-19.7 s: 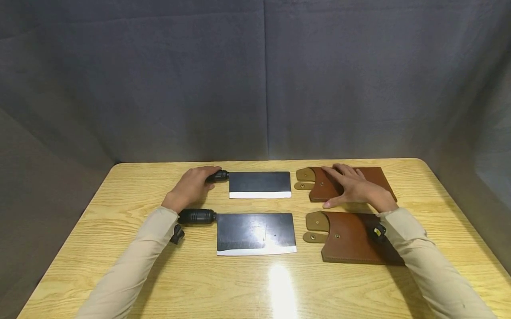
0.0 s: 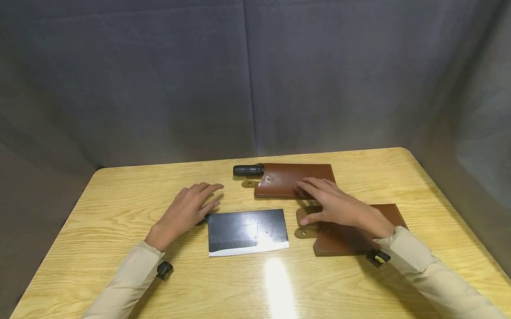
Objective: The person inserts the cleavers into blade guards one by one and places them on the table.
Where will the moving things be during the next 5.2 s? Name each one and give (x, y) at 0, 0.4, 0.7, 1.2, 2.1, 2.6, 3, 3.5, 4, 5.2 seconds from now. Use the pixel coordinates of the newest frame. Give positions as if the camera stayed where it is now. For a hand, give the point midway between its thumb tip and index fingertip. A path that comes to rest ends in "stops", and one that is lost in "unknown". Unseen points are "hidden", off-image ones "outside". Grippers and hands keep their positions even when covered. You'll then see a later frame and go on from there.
brown leather blade guard: (353, 230) (353, 230) (353, 230) (353, 230) (353, 230) (351, 229) (350, 229) hidden hidden (338, 227)
left hand: (225, 192) (222, 197) (223, 202) (217, 211) (208, 218) (206, 217) (207, 211) (206, 211) (208, 210) (210, 211)
right hand: (298, 200) (302, 209) (308, 216) (320, 225) (326, 228) (324, 225) (323, 224) unknown

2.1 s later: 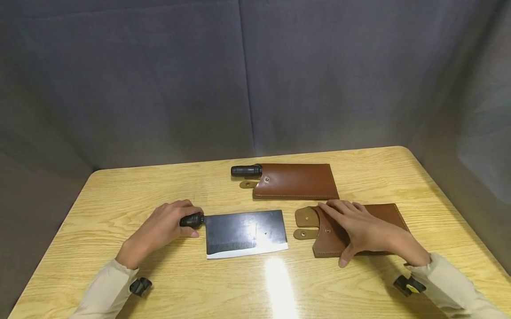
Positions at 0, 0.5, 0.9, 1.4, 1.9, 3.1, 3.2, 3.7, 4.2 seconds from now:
large cleaver with black handle: (237, 233) (237, 233) (235, 230) (236, 230) (240, 227) (247, 229) stops
brown leather blade guard: (353, 230) (351, 230) (350, 230) hidden hidden (338, 228) stops

